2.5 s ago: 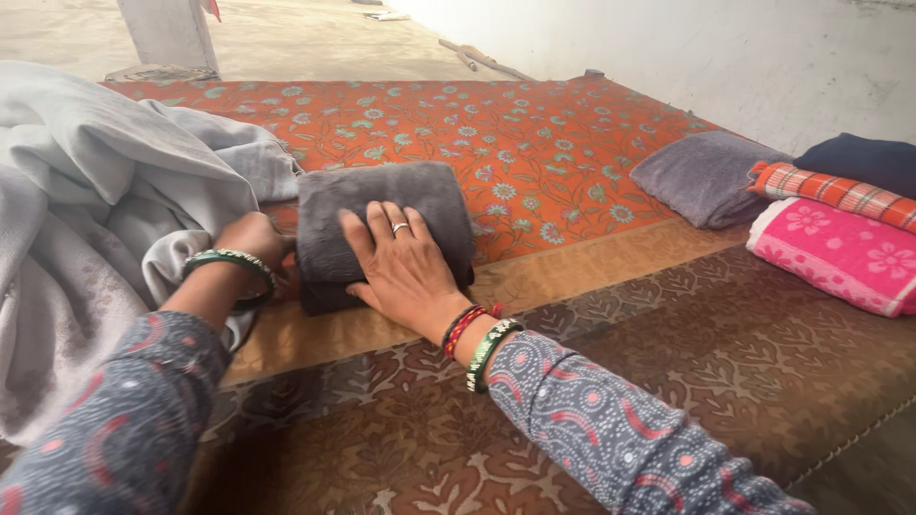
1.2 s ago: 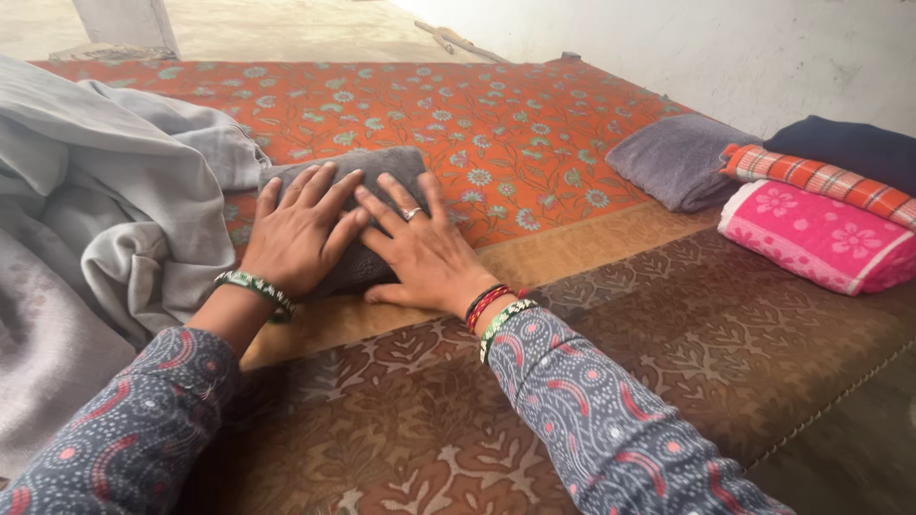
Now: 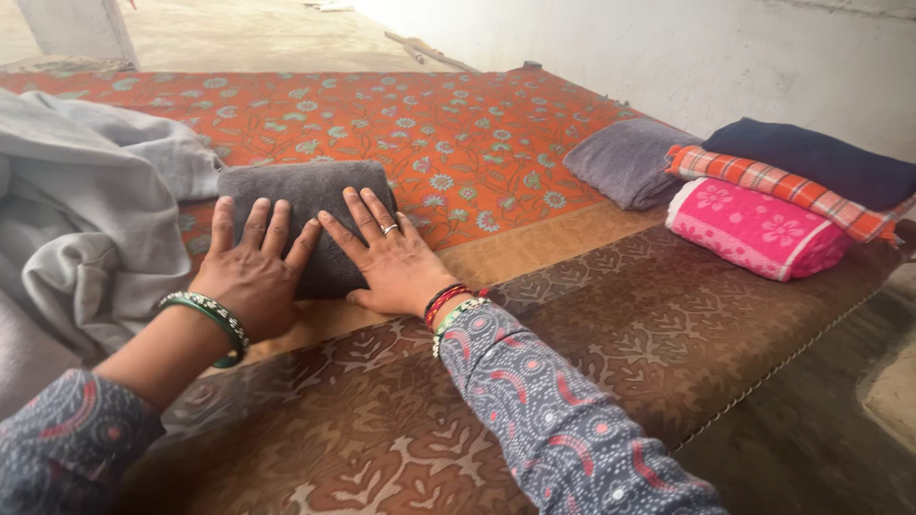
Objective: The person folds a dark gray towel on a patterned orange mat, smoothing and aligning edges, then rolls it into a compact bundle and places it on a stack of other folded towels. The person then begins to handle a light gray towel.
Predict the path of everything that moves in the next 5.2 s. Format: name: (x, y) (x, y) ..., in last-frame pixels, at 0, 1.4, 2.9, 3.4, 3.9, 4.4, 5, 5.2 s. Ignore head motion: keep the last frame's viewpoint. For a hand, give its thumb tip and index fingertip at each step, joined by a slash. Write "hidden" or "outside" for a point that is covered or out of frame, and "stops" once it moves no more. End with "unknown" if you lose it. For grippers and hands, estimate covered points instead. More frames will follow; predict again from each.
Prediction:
dark gray towel: (308, 222) (332, 207) (615, 103) (648, 108) (670, 109) (672, 105) (667, 97) (668, 98)
left hand: (291, 292)/(309, 220) (340, 237)/(351, 206) (644, 171)/(666, 102) (693, 142)/(708, 108) (684, 140)/(703, 100) (667, 141)/(681, 99) (672, 135)/(663, 95) (667, 133)/(654, 97)
right hand: (347, 299)/(321, 211) (359, 211)/(329, 247) (672, 101)/(677, 98) (682, 131)/(709, 132) (679, 147)/(701, 114) (692, 138)/(707, 105) (683, 128)/(698, 90) (669, 128)/(681, 90)

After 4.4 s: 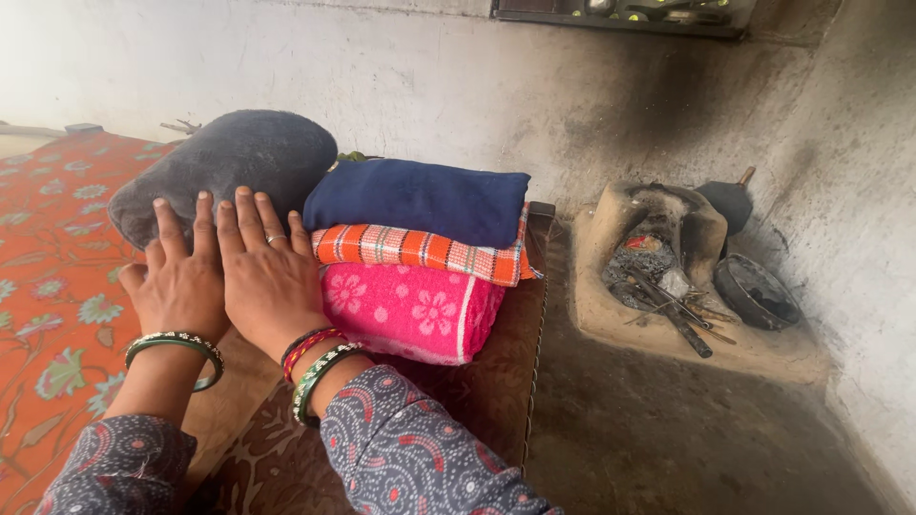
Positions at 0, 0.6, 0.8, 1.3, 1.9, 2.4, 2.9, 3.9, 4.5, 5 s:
dark gray towel: (229, 175) (205, 173) (208, 173) (216, 198) stops
left hand: (221, 252)/(201, 190) (208, 255)/(151, 207) (199, 255)/(139, 212) (160, 272)/(102, 237) outside outside outside unknown
right hand: (233, 255)/(227, 200) (198, 259)/(181, 198) (173, 271)/(149, 208) (133, 312)/(98, 255) outside outside outside unknown

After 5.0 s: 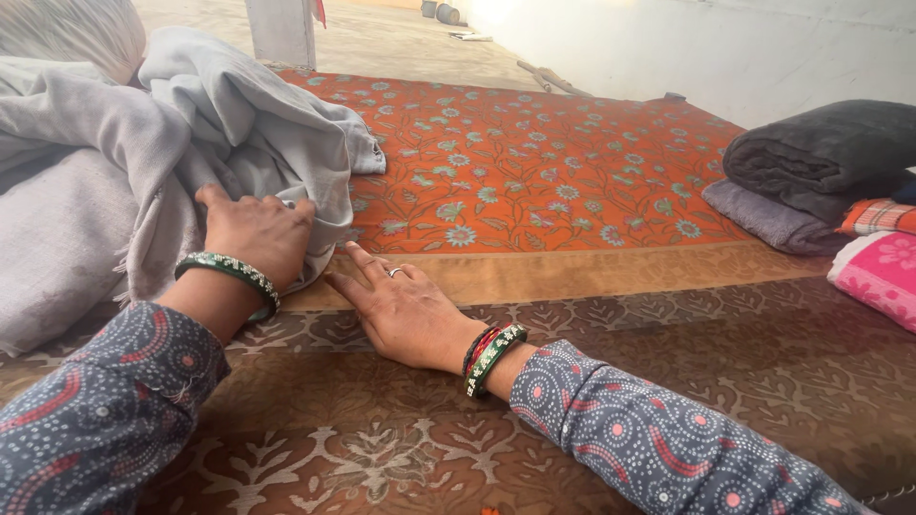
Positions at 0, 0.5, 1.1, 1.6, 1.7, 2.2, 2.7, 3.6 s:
light lilac-gray towel: (79, 229) (79, 229) (68, 221) (189, 191) (227, 201) (261, 250) (367, 209) (481, 238)
left hand: (291, 236)/(297, 214) (267, 219)/(273, 194) (303, 158)/(281, 105) (325, 172)/(333, 89) (326, 191)/(325, 121) (356, 121)/(347, 111) (470, 255)/(457, 168) (544, 153)/(536, 163)
right hand: (366, 311)/(330, 270) (345, 323)/(309, 289) (258, 282)/(288, 203) (433, 139)/(438, 113) (472, 134)/(478, 110) (414, 269)/(400, 177) (555, 125)/(535, 123) (559, 115)/(543, 132)

